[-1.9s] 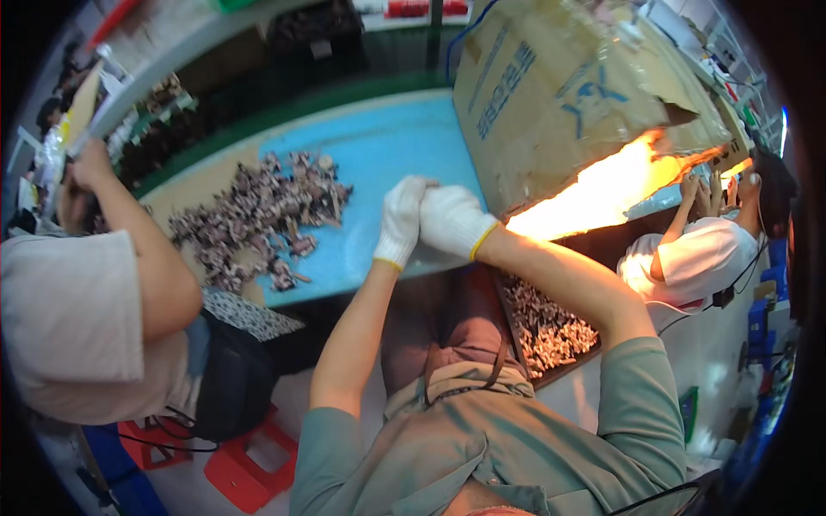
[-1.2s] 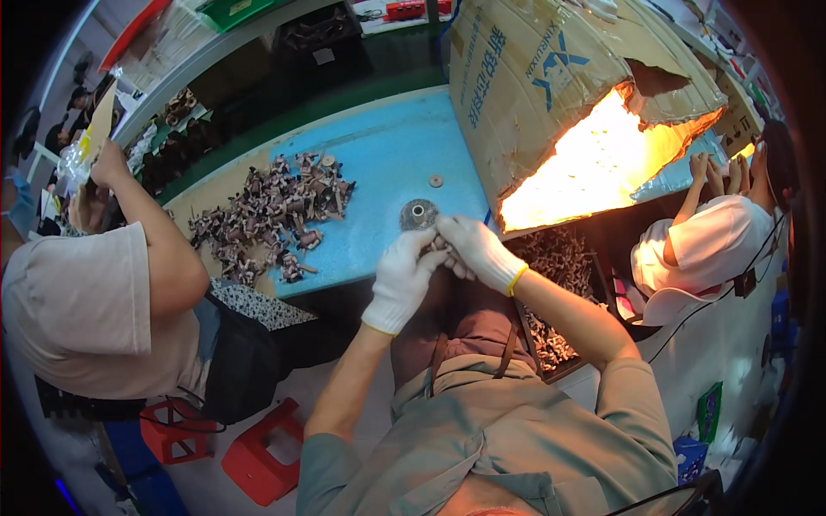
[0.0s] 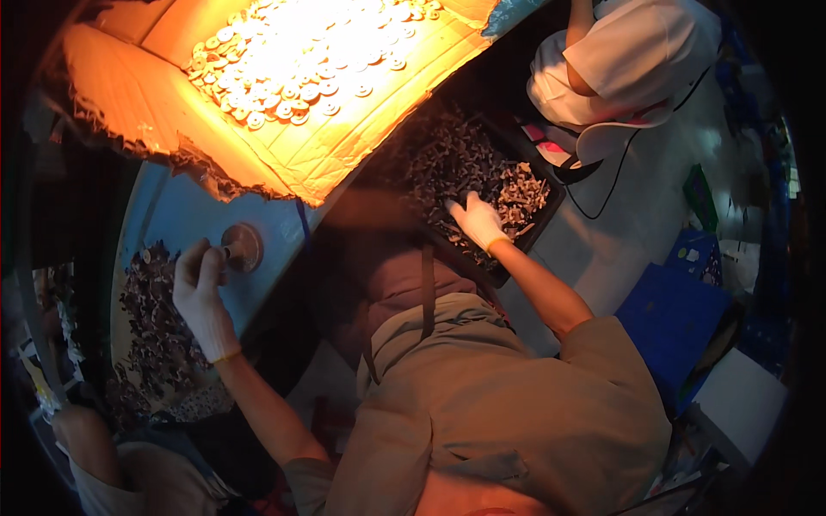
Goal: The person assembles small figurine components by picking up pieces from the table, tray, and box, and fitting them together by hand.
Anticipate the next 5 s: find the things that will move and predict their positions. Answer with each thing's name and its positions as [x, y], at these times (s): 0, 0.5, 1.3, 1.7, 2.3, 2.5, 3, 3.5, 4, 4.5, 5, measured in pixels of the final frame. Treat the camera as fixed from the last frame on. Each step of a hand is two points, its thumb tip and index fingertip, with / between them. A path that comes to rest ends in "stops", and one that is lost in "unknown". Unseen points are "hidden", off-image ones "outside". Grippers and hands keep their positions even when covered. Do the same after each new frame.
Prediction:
small brown figurine: hidden [479, 204] [287, 282] [282, 278] [236, 234] [232, 242] [230, 255] [227, 269] [236, 286] hidden hidden
left hand: [210, 248]/[204, 238] [224, 246]/[226, 238] [295, 302]/[267, 268] [284, 300]/[268, 267] [252, 243]/[241, 226] [252, 244]/[242, 228] [204, 231]/[214, 211] [208, 273]/[232, 250] [231, 299]/[215, 288] [214, 277]/[212, 265] [219, 262]/[216, 254]
right hand: [453, 203]/[466, 196] [480, 191]/[478, 198] [284, 271]/[277, 255] [289, 289]/[272, 249] [225, 241]/[234, 211] [226, 244]/[235, 218] [256, 235]/[252, 216] [200, 262]/[206, 238] [223, 261]/[238, 268] [373, 150]/[388, 147] [365, 43]/[356, 28]

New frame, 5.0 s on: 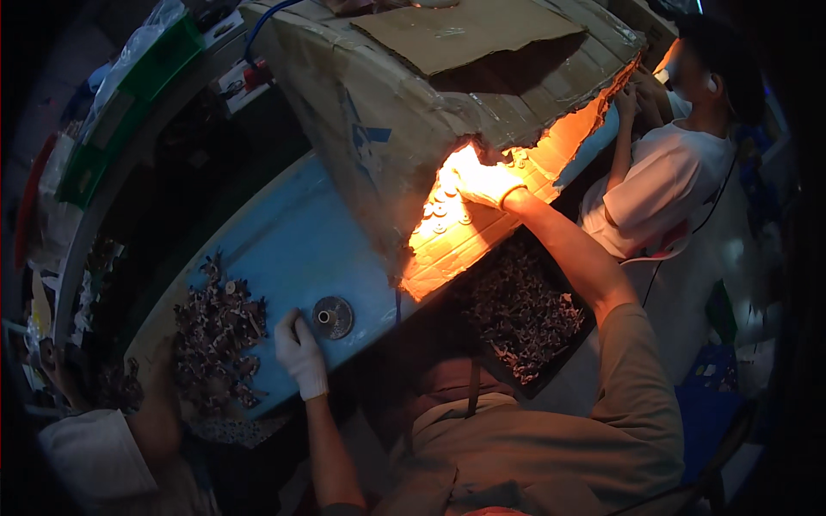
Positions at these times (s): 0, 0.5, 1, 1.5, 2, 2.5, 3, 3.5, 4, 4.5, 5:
small brown figurine: hidden hidden hidden hidden [544, 296] [417, 366] [330, 296] [321, 313] [311, 331] [302, 349] hidden
left hand: [297, 318]/[295, 310] [303, 320]/[299, 311] [314, 315]/[320, 304] [307, 311]/[307, 306] [293, 315]/[295, 306] [408, 363]/[407, 350] [331, 318]/[308, 302] [327, 320]/[317, 304] [292, 300]/[301, 286] [306, 353]/[299, 337] [282, 340]/[263, 328]
right hand: [455, 174]/[451, 161] [356, 322]/[347, 314] [322, 324]/[311, 318] [534, 305]/[538, 295] [546, 301]/[551, 291] [421, 363]/[421, 347] [319, 308]/[330, 280] [317, 316]/[324, 300] [332, 308]/[328, 294] [305, 351]/[304, 324] [461, 225]/[475, 199]

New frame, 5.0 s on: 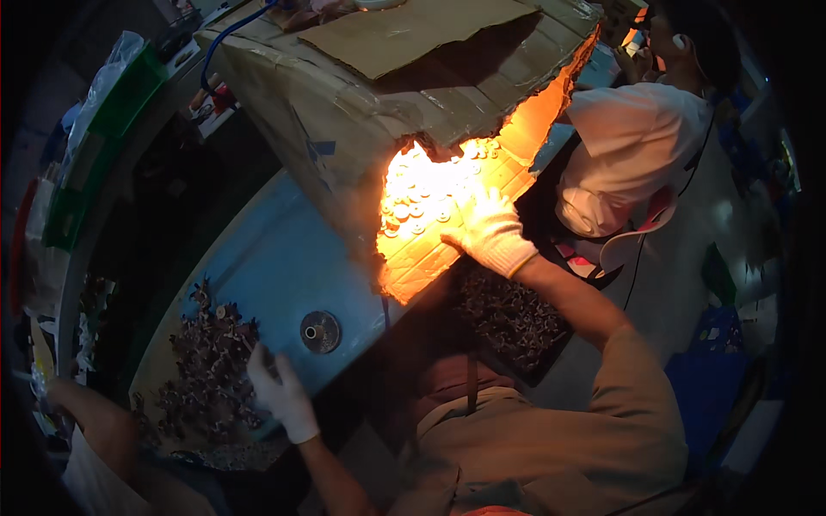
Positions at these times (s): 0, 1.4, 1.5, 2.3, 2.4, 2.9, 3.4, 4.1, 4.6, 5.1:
small brown figurine: hidden hidden hidden hidden hidden hidden [524, 291] [377, 371] [322, 299] hidden
left hand: [280, 356]/[260, 346] [308, 339]/[304, 321] [311, 338]/[308, 319] [304, 325]/[301, 316] [305, 318]/[303, 311] [307, 323]/[309, 318] [285, 352]/[274, 340] [344, 359]/[331, 337] [323, 330]/[308, 316] [284, 321]/[286, 302]
right hand: [447, 223]/[459, 195] [378, 321]/[375, 316] [358, 323]/[356, 318] [412, 352]/[407, 339] [514, 315]/[521, 308] [551, 283]/[553, 282] [517, 293]/[527, 288] [339, 354]/[341, 328] [308, 312]/[322, 290] [332, 329]/[328, 316]

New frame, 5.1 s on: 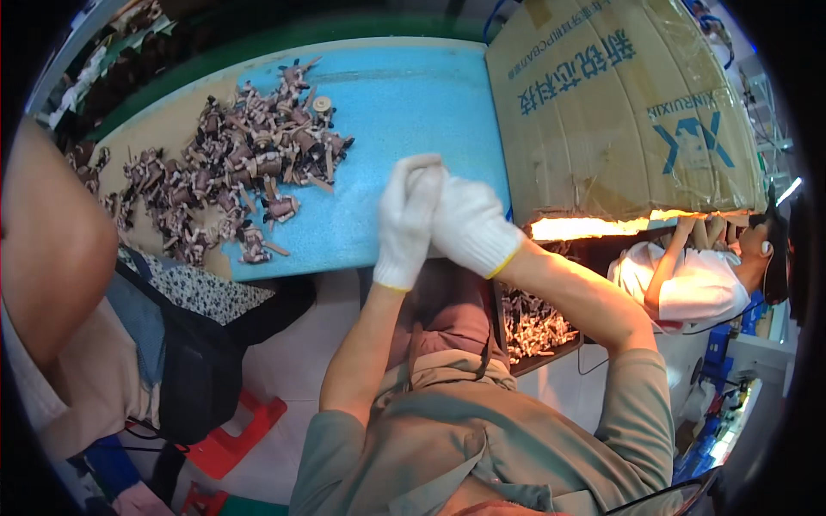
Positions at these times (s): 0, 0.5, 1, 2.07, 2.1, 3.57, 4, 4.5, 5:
small brown figurine: hidden hidden hidden hidden hidden hidden [552, 314] [463, 196] [413, 189]
small round beige base: hidden hidden hidden [449, 229] [449, 229] [410, 197] [408, 194] [417, 209] hidden
left hand: [422, 181]/[424, 165] [384, 224]/[405, 222] [278, 174]/[262, 150] [423, 224]/[409, 192] [420, 224]/[406, 194] [414, 205]/[395, 188] [412, 203]/[396, 186] [428, 215]/[420, 197] [428, 213]/[417, 197]
right hand: [430, 224]/[432, 209] [399, 250]/[397, 220] [575, 193]/[577, 184] [471, 249]/[466, 237] [460, 239]/[455, 227] [535, 294]/[532, 285] [559, 298]/[548, 305] [451, 202]/[460, 188] [409, 198]/[414, 170]

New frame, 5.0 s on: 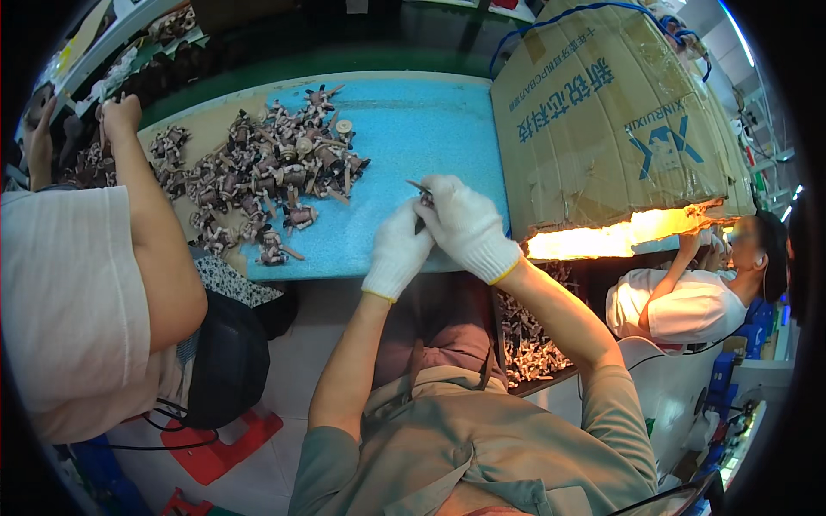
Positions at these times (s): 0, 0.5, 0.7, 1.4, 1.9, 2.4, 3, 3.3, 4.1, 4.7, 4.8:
small brown figurine: [425, 197] [419, 191] [425, 198] [364, 197] hidden hidden hidden hidden hidden hidden hidden
small brown figurine: hidden hidden hidden hidden hidden hidden hidden hidden hidden [518, 327] [501, 305]
left hand: [437, 222]/[428, 207] [425, 191]/[414, 170] [448, 186]/[432, 168] [349, 199]/[346, 186] [406, 217]/[391, 191] [426, 226]/[423, 203] [430, 216]/[429, 204] [416, 201]/[412, 198] [394, 199]/[382, 189] [514, 336]/[510, 318] [498, 323]/[498, 313]
right hand: [421, 205]/[428, 180] [440, 217]/[444, 196] [439, 219]/[440, 201] [401, 235]/[404, 208] [575, 179]/[578, 174] [495, 261]/[494, 255] [444, 243]/[436, 220] [514, 335]/[510, 329] [516, 321]/[521, 320] [525, 313]/[517, 305] [511, 299]/[502, 282]

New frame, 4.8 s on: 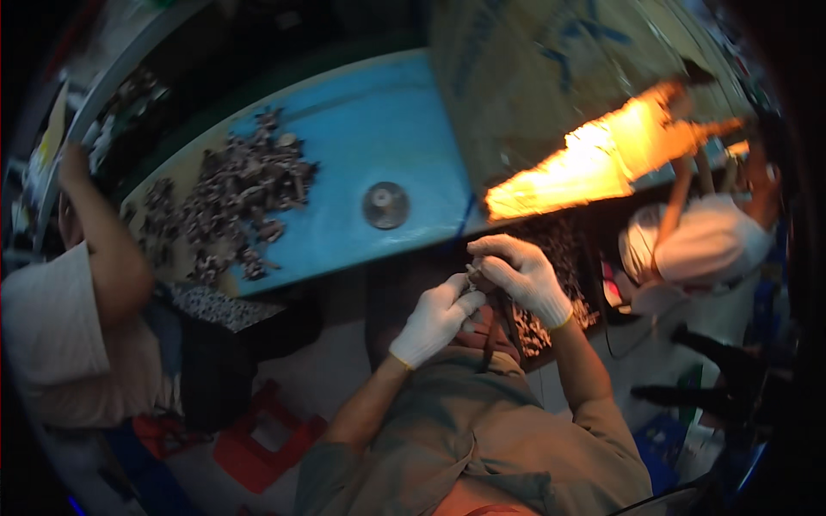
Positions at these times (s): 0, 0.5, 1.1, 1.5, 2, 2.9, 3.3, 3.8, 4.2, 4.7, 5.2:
small brown figurine: [478, 275] [404, 180] hidden hidden hidden hidden hidden hidden hidden hidden hidden
left hand: [478, 295]/[480, 284] [388, 215]/[373, 193] [383, 207]/[378, 194] [371, 172]/[378, 160] [363, 225]/[371, 216] [380, 218]/[364, 195] [369, 216]/[367, 191] [373, 195]/[376, 190] [363, 188]/[365, 190] [357, 183]/[360, 184] [359, 240]/[356, 222]
right hand: [482, 267]/[473, 250] [388, 182]/[399, 158] [375, 199]/[385, 183] [386, 202]/[387, 190] [366, 232]/[367, 209] [532, 149]/[533, 151] [390, 214]/[387, 201] [393, 233]/[382, 220] [556, 299]/[562, 294] [567, 311]/[573, 311] [584, 278]/[574, 287]

